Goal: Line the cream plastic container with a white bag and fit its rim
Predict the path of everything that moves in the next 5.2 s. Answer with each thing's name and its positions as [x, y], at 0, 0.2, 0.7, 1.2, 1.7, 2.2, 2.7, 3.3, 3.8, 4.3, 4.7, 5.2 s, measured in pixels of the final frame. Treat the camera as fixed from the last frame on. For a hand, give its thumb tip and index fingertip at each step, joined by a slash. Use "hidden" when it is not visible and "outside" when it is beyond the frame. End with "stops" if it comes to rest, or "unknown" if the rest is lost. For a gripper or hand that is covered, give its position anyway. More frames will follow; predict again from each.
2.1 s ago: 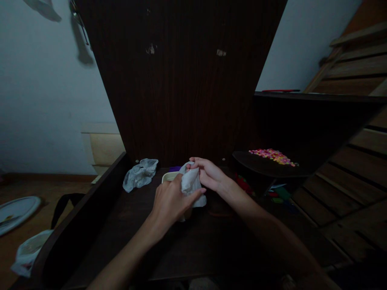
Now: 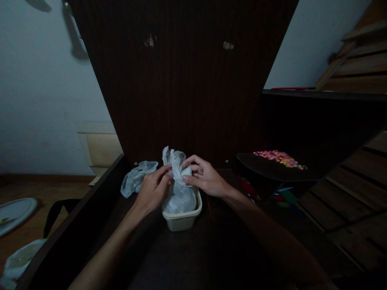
white plastic bag: [179, 187] [180, 182] [179, 183] [179, 186] [182, 188] [183, 195] [182, 189] [184, 193] [182, 191] [182, 188] [179, 190] [181, 188]
left hand: [171, 172]/[176, 167] [178, 172]/[175, 166] [176, 181]/[177, 175] [174, 174]/[167, 164] [178, 178]/[177, 173] [189, 186]/[190, 180] [180, 173]/[180, 171] [188, 180]/[184, 173] [179, 174]/[174, 168] [186, 188]/[183, 173] [177, 174]/[176, 173] [182, 173]/[173, 158]
right hand: [181, 179]/[183, 169] [179, 179]/[182, 165] [186, 191]/[181, 165] [190, 191]/[185, 184] [189, 187]/[188, 181] [189, 184]/[184, 179] [187, 180]/[189, 164] [188, 170]/[187, 166] [188, 172]/[189, 165] [186, 173]/[186, 164] [191, 180]/[187, 180] [181, 176]/[182, 175]

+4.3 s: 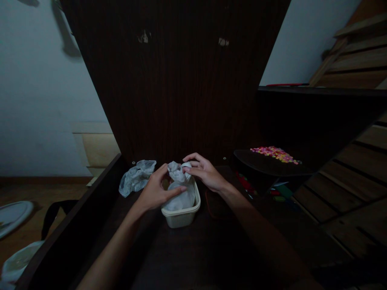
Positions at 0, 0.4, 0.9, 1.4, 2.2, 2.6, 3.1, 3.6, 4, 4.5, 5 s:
white plastic bag: [180, 185] [177, 188] [179, 185] [183, 185] [187, 184] [188, 184] [188, 186] [189, 186] [182, 195] [176, 192] [211, 146]
cream plastic container: [181, 208] [181, 208] [181, 208] [181, 208] [181, 208] [181, 208] [181, 208] [181, 208] [180, 206] [179, 205] [179, 199]
left hand: [184, 185]/[181, 171] [175, 172]/[174, 170] [180, 170]/[171, 156] [188, 180]/[182, 164] [182, 190]/[184, 181] [187, 192]/[189, 170] [188, 192]/[185, 193] [181, 181]/[182, 180] [174, 198]/[170, 173] [179, 211]/[168, 177] [177, 210]/[167, 176]
right hand: [184, 170]/[184, 162] [189, 177]/[185, 177] [180, 174]/[180, 172] [183, 165]/[185, 164] [196, 156]/[200, 152] [198, 155]/[203, 152] [204, 150]/[209, 147] [207, 160]/[209, 145] [189, 190]/[184, 184] [185, 175]/[183, 178] [218, 132]/[217, 133]

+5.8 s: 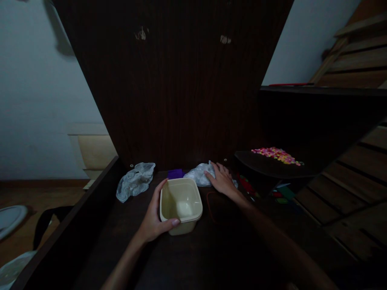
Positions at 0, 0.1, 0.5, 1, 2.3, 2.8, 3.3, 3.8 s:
purple cloth: [175, 173] [175, 173] [175, 173] [175, 173] [173, 170] [185, 162] [188, 167] [194, 177]
purple cloth: hidden hidden hidden hidden [176, 176] [182, 172] [187, 181] [195, 197]
left hand: [178, 220]/[166, 181] [178, 219]/[166, 181] [178, 221]/[166, 181] [178, 222]/[166, 180] [182, 228]/[166, 185] [177, 235]/[160, 184] [162, 176]/[160, 163] [185, 169]/[186, 161]
right hand: [206, 172]/[210, 163] [204, 175]/[207, 166] [204, 168]/[201, 166] [203, 168]/[204, 168] [177, 174]/[176, 173] [187, 162]/[189, 162] unknown

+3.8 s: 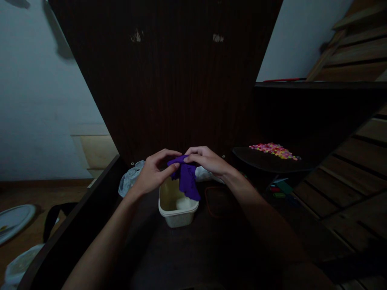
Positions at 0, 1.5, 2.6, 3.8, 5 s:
cream plastic container: [178, 203] [178, 203] [175, 195] [174, 210] [168, 190]
purple cloth: [183, 168] [163, 173] [151, 178] [152, 175] [168, 202]
purple cloth: [190, 189] [172, 172] stops
left hand: [180, 164]/[182, 156] [163, 172]/[160, 164] [181, 224]/[170, 182] [178, 238]/[167, 189] [177, 208]/[164, 178]
right hand: [184, 160]/[183, 161] [170, 169]/[169, 167] [176, 217]/[172, 216] [165, 182]/[150, 181] [172, 194]/[170, 185]

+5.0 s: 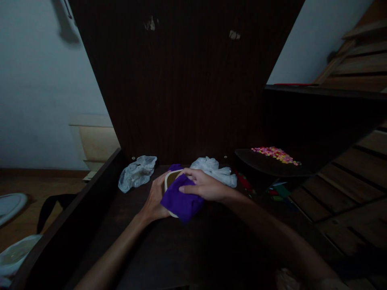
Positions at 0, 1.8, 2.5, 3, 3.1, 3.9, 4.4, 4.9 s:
cream plastic container: [174, 187] [184, 202] [177, 197] [178, 195] [178, 195] [179, 196] [177, 195] [176, 193]
purple cloth: [182, 200] [179, 204] [184, 208] [179, 197] [177, 196] [182, 199] [176, 193] [173, 209]
left hand: [180, 206]/[169, 175] [179, 214]/[172, 190] [175, 212]/[166, 180] [174, 209]/[166, 185] [172, 204]/[166, 185] [175, 214]/[168, 181] [175, 211]/[166, 180] [174, 208]/[165, 177]
right hand: [178, 192]/[176, 183] [164, 253]/[157, 211] [172, 251]/[174, 211] [159, 242]/[161, 207] [157, 243]/[156, 205] [174, 257]/[176, 203] [168, 239]/[166, 212] [168, 262]/[163, 209]

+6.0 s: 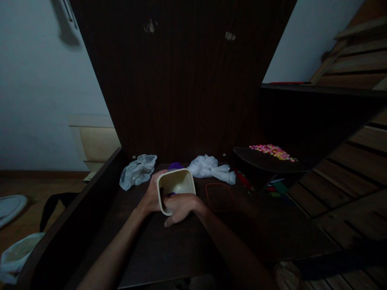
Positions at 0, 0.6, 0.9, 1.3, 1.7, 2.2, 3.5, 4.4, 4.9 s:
cream plastic container: [177, 189] [177, 191] [176, 191] [177, 191] [178, 191] [178, 193] [184, 188] [181, 196] [180, 195]
purple cloth: [171, 195] [182, 198] [178, 189] [173, 194] [184, 201] [179, 190] [171, 199] [184, 202] hidden
left hand: [174, 200]/[167, 174] [176, 207]/[167, 174] [174, 208]/[168, 174] [174, 204]/[167, 174] [175, 207]/[168, 174] [176, 209]/[169, 176] [175, 209]/[165, 177] [178, 210]/[170, 180] [176, 205]/[168, 180]
right hand: [165, 230]/[164, 210] [181, 242]/[176, 210] [173, 232]/[174, 214] [162, 235]/[160, 211] [181, 249]/[176, 204] [172, 230]/[170, 211] [169, 207]/[169, 206] [170, 245]/[183, 218] unknown

